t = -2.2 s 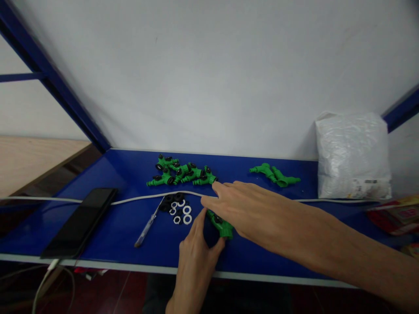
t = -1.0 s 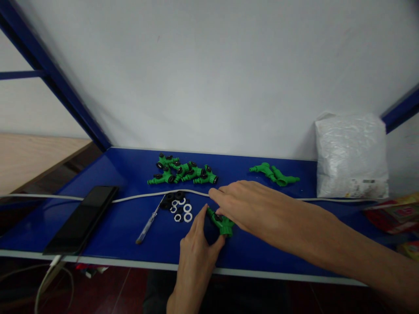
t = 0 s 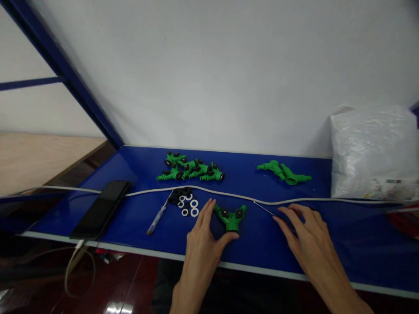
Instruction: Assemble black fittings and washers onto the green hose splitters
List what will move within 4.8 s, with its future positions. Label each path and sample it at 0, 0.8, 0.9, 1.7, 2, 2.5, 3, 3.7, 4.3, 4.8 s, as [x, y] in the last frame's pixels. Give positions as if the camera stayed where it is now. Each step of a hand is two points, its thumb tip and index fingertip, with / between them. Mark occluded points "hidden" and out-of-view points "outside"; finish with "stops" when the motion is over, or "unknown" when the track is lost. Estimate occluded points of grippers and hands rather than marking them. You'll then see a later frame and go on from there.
green Y-shaped hose splitter: [231, 220] [222, 213] [221, 212] [227, 207] [229, 212] [235, 220] [238, 224] [240, 221] [237, 222] [234, 222]
small black O-ring: hidden hidden hidden [207, 197] [226, 194] [234, 199] hidden hidden hidden hidden
left hand: [232, 232]/[215, 201] [184, 208]/[188, 204] [184, 207]/[187, 206] [208, 197]/[205, 193] [226, 193]/[225, 196] [236, 196]/[232, 209] [240, 197]/[243, 203] [239, 203]/[247, 205] [237, 203]/[245, 209] [230, 205]/[239, 209]
right hand: [276, 218]/[275, 210] [219, 219]/[223, 200] [221, 215]/[221, 201] [223, 207]/[223, 202] [225, 209]/[221, 201] [235, 203]/[225, 208] [239, 204]/[230, 206] [243, 207]/[233, 208] [242, 209]/[230, 209] [237, 211]/[225, 217]

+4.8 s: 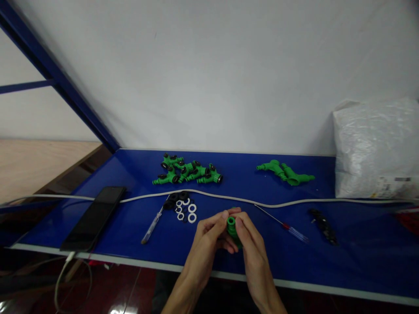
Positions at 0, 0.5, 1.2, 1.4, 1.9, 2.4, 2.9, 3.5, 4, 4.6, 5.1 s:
left hand: [229, 212]/[239, 215] [221, 220]/[224, 217] [184, 217]/[185, 213] [184, 217]/[184, 217] [232, 207]/[230, 210] [240, 209]/[235, 217] [247, 205]/[252, 210] [242, 204]/[249, 210] [239, 205]/[245, 212] [244, 212]/[244, 209] [223, 216]/[228, 216]
right hand: [236, 218]/[224, 224] [252, 217]/[257, 202] [231, 218]/[230, 207] [229, 219]/[229, 208] [229, 221]/[224, 207] [240, 212]/[226, 209] [245, 211]/[234, 205] [244, 213]/[235, 206] unknown

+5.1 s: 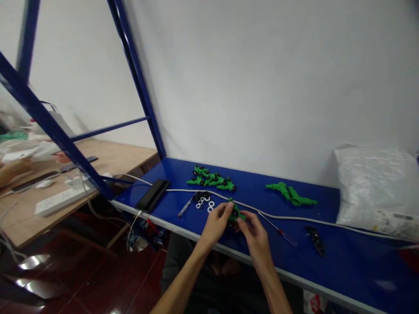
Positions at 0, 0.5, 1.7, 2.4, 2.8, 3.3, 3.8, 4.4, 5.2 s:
green Y-shaped hose splitter: [234, 215] [201, 209] [224, 204] [228, 203] [216, 202] [230, 210] stops
white washer: [210, 209] [210, 209] [239, 213] [244, 211] [233, 215] [235, 213] stops
left hand: [232, 202]/[236, 208] [200, 197]/[204, 198] [225, 195]/[229, 199] [230, 201]/[230, 202] [215, 194]/[221, 203] [229, 201]/[229, 200] [230, 202]/[231, 202] [231, 204]/[231, 203] [230, 207]/[229, 199]
right hand: [239, 219]/[238, 214] [214, 212]/[211, 209] [240, 213]/[239, 214] [243, 212]/[245, 213] [232, 216]/[233, 214] [238, 220]/[234, 213] [234, 222]/[231, 209] [233, 210]/[236, 212] [233, 209]/[233, 214]

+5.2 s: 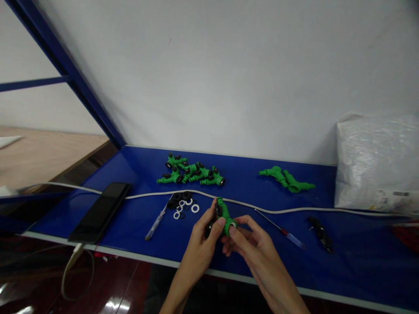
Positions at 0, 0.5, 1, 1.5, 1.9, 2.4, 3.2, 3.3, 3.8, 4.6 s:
green Y-shaped hose splitter: [223, 220] [224, 214] [223, 216] [220, 219] [219, 218] [218, 219] [219, 217] [222, 216] [233, 212] [218, 213]
right hand: [228, 226]/[228, 227] [230, 219]/[229, 221] [230, 222]/[235, 227] [229, 223]/[231, 216] [225, 220]/[227, 214] [223, 217]/[225, 212] [230, 213]/[227, 208] [233, 213]/[229, 208] [239, 214]/[241, 202] [228, 217]/[220, 213]

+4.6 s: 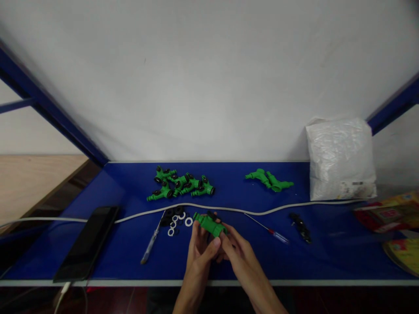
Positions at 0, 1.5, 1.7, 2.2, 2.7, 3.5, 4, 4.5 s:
green Y-shaped hose splitter: [211, 226] [189, 255] [179, 259] [185, 249] [214, 234] [216, 233] [217, 235] [215, 237]
white washer: hidden [193, 251] [182, 256] [187, 248] [218, 230] hidden hidden hidden
black threaded fitting: hidden hidden hidden [197, 217] [240, 238] [233, 241] [228, 242] [224, 243]
left hand: [215, 236]/[205, 214] [182, 242]/[188, 224] [170, 248]/[178, 228] [176, 241]/[189, 235] [211, 223]/[215, 217] [208, 219]/[215, 213] [211, 220]/[217, 215] [208, 222]/[217, 226]
right hand: [220, 230]/[213, 224] [195, 220]/[188, 216] [181, 218]/[171, 216] [191, 218]/[188, 219] [241, 244]/[242, 230] unknown

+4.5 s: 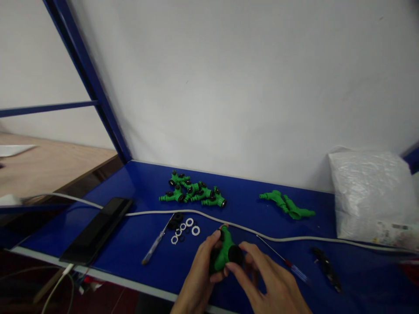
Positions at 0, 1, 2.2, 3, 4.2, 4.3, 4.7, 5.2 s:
green Y-shaped hose splitter: [224, 250] [222, 252] [228, 255] stops
black threaded fitting: [236, 256] [232, 254] [241, 261] [242, 261] [242, 264] stops
left hand: [219, 231]/[227, 240] [218, 230]/[227, 237] [222, 234]/[225, 241] [223, 234]/[226, 237] [225, 234]/[228, 244] [225, 235]/[226, 243] [226, 235]/[227, 244] [237, 245]/[230, 233]
right hand: [238, 266]/[234, 252] [236, 274]/[232, 246] [237, 269]/[241, 262] [242, 275]/[237, 260] [243, 277]/[238, 258] [239, 274]/[244, 266] [242, 276]/[240, 267] [249, 279]/[238, 254]

